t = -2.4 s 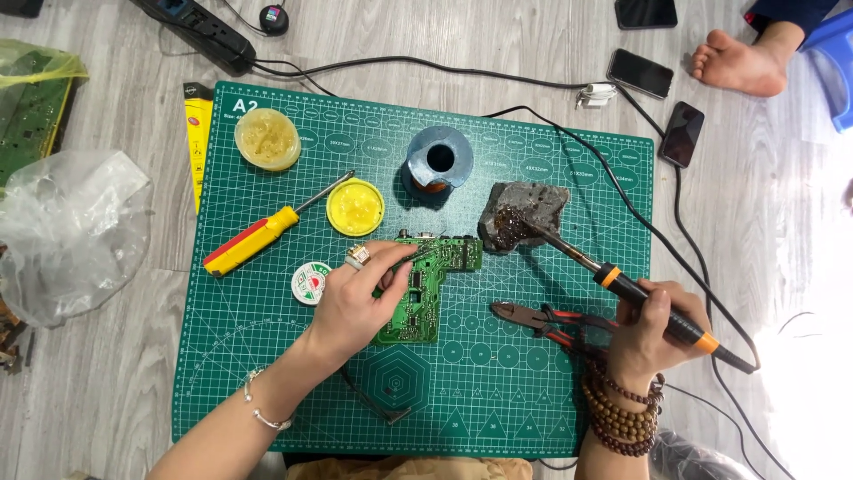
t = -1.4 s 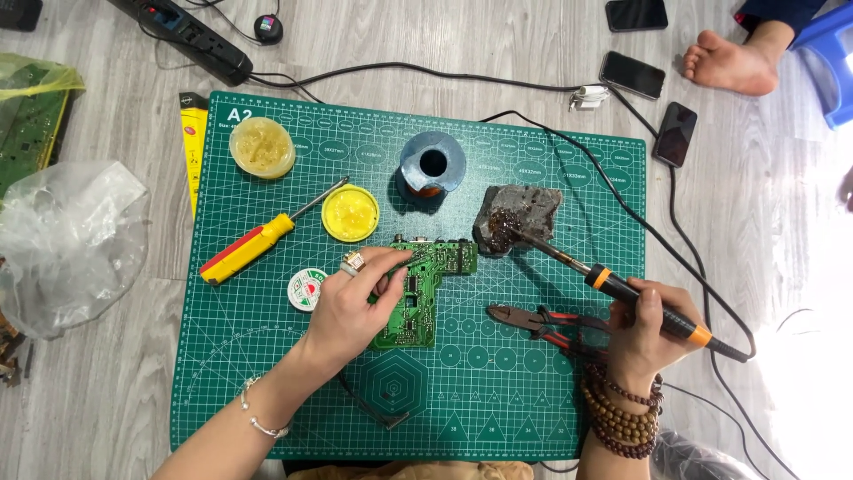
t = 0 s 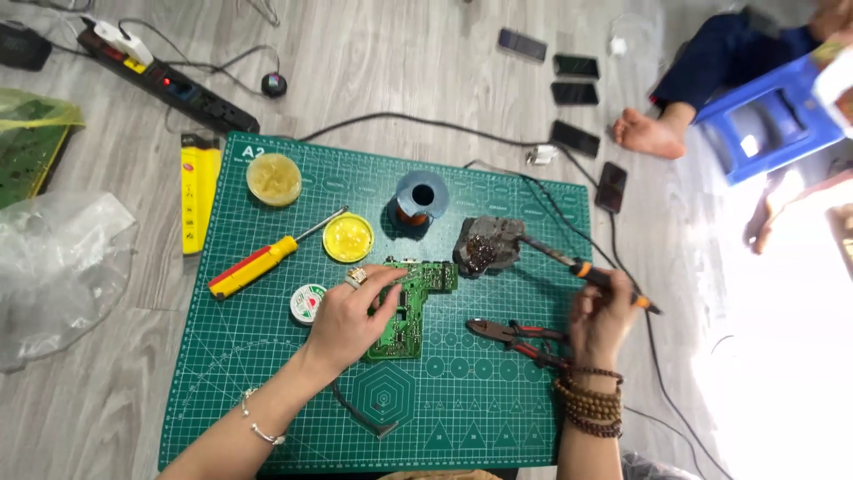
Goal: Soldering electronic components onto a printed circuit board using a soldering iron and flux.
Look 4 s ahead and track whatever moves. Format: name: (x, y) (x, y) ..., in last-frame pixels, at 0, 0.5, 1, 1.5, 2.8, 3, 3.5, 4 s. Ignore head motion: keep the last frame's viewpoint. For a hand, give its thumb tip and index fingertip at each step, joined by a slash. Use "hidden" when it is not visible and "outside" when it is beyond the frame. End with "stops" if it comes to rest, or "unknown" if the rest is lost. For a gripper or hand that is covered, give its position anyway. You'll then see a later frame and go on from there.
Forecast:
black and orange soldering iron: (588, 272) (553, 280) (550, 278) (555, 277) (596, 282) stops
thin dark metal tweezers: (392, 283) hidden hidden hidden hidden hidden hidden outside
left hand: (399, 286)/(406, 275) (395, 307)/(404, 297) (393, 312)/(404, 301) (393, 303)/(405, 294) (368, 364)/(367, 357) (360, 410)/(359, 403) outside outside
right hand: (623, 270)/(603, 279) (578, 278)/(569, 290) (576, 270)/(550, 291) (584, 271)/(553, 297) (548, 381)/(549, 373) (575, 381)/(576, 376) (549, 442)/(545, 423) outside

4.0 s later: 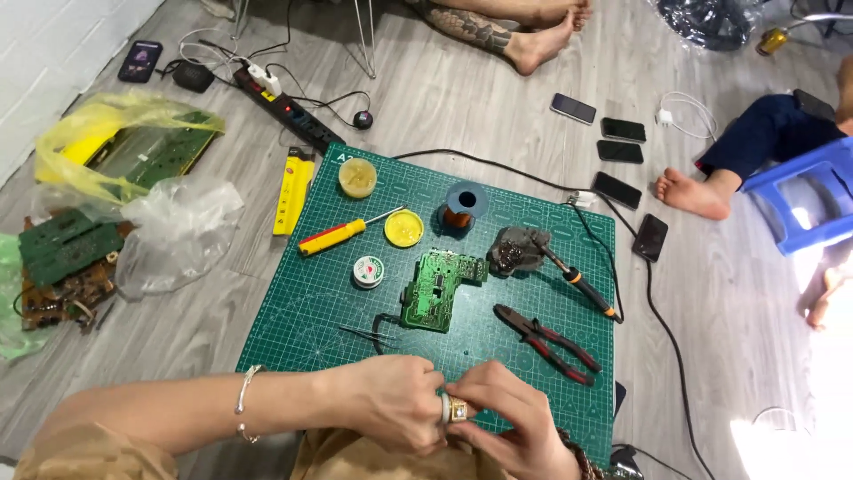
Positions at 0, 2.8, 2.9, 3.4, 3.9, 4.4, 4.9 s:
black and orange soldering iron: (574, 277) (574, 277) (574, 277) (584, 270) (623, 277) (605, 283) (599, 282)
thin dark metal tweezers: (363, 335) (388, 310) stops
left hand: (441, 433)/(421, 418) (373, 313)/(376, 296) (373, 312)/(376, 293) (374, 313)/(375, 289) (372, 318)/(374, 294) (368, 315)/(377, 295) (370, 317)/(381, 295)

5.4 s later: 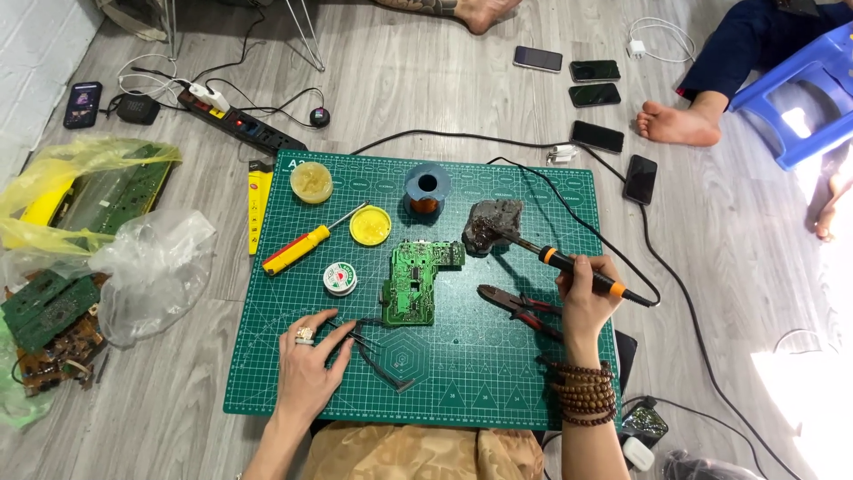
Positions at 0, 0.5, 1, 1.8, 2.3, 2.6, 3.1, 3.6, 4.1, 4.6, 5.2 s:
black and orange soldering iron: (552, 257) (551, 254) (551, 253) (554, 256) (548, 259) (544, 260) (534, 269) (530, 271) (532, 265) stops
left hand: (350, 344)/(353, 324) (358, 347)/(354, 331) (357, 347)/(354, 334) (357, 347)/(354, 334) (356, 348)/(352, 335) (354, 350)/(350, 337) stops
right hand: (583, 258)/(577, 268) (583, 259)/(576, 269) (578, 260)/(573, 271) (581, 266)/(576, 276) (578, 266)/(573, 276) (576, 268)/(569, 274) (574, 272)/(567, 282) stops

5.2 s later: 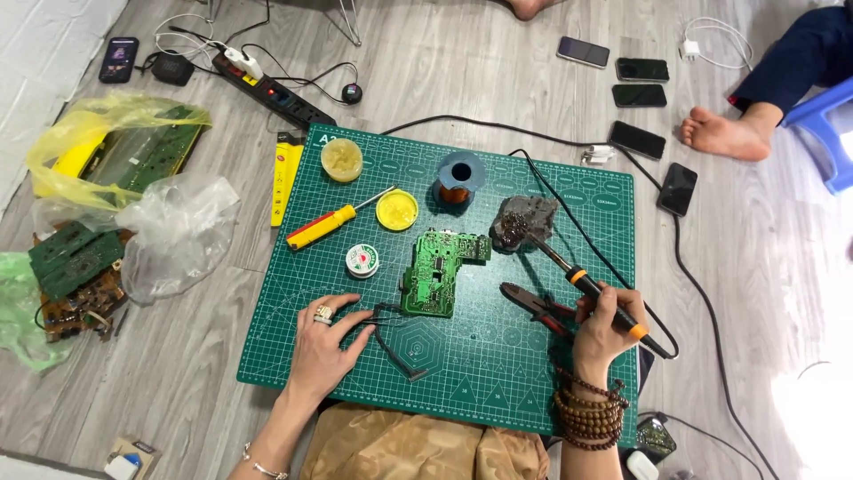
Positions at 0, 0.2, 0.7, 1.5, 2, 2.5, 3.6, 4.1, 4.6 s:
right hand: (610, 287)/(602, 294) (609, 288)/(600, 294) (613, 286)/(596, 289) (621, 282)/(603, 288) (629, 277)/(612, 285) (629, 278)/(612, 287) (613, 285)/(598, 288) stops

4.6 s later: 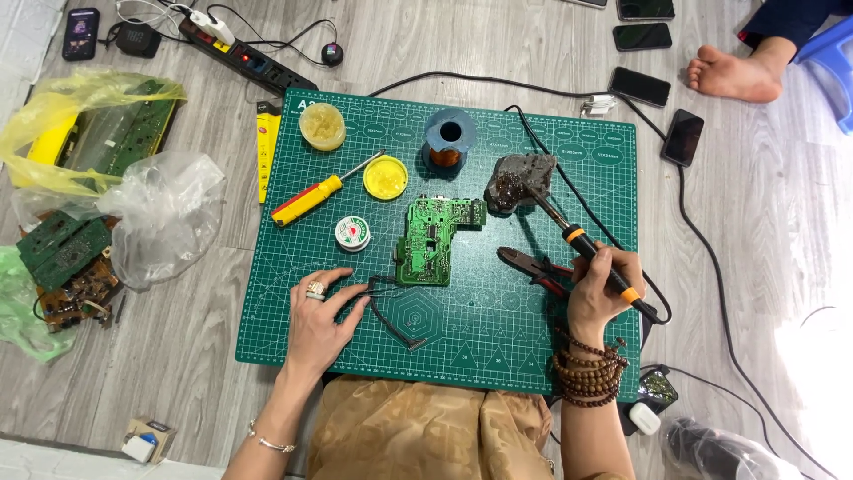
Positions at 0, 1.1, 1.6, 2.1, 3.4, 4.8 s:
black and orange soldering iron: (576, 236) (572, 237) (574, 235) (572, 238) (607, 245) (603, 247)
thin dark metal tweezers: (365, 292) (363, 292) (364, 291) (363, 292) (344, 300) (343, 306)
left hand: (368, 297)/(366, 290) (367, 297)/(365, 290) (366, 296)/(364, 289) (363, 301)/(362, 288) (346, 308)/(346, 292) (361, 387)/(377, 368)
right hand: (609, 247)/(593, 252) (607, 244)/(591, 248) (612, 245)/(594, 248) (602, 246)/(593, 252) (647, 251)/(628, 258) (643, 253)/(626, 262)

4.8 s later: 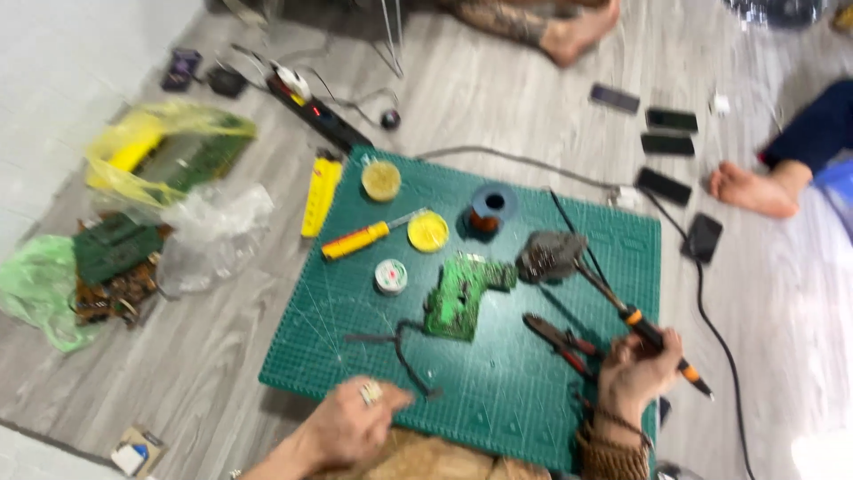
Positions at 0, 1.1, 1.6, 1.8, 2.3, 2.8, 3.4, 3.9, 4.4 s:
black and orange soldering iron: (636, 320) (608, 315) (606, 311) (606, 314) (628, 326) (617, 331) (594, 329) (580, 328) (597, 359)
thin dark metal tweezers: (372, 339) (372, 339) (372, 339) (372, 339) (372, 339) (369, 343) (398, 319) (439, 280) (444, 287)
right hand: (676, 333)/(659, 338) (648, 322)/(630, 329) (645, 319)/(626, 321) (648, 322)/(630, 326) (676, 340)/(656, 346) (660, 343)/(639, 348) (638, 328)/(623, 333) (626, 319)/(612, 333) (648, 346)/(631, 351)

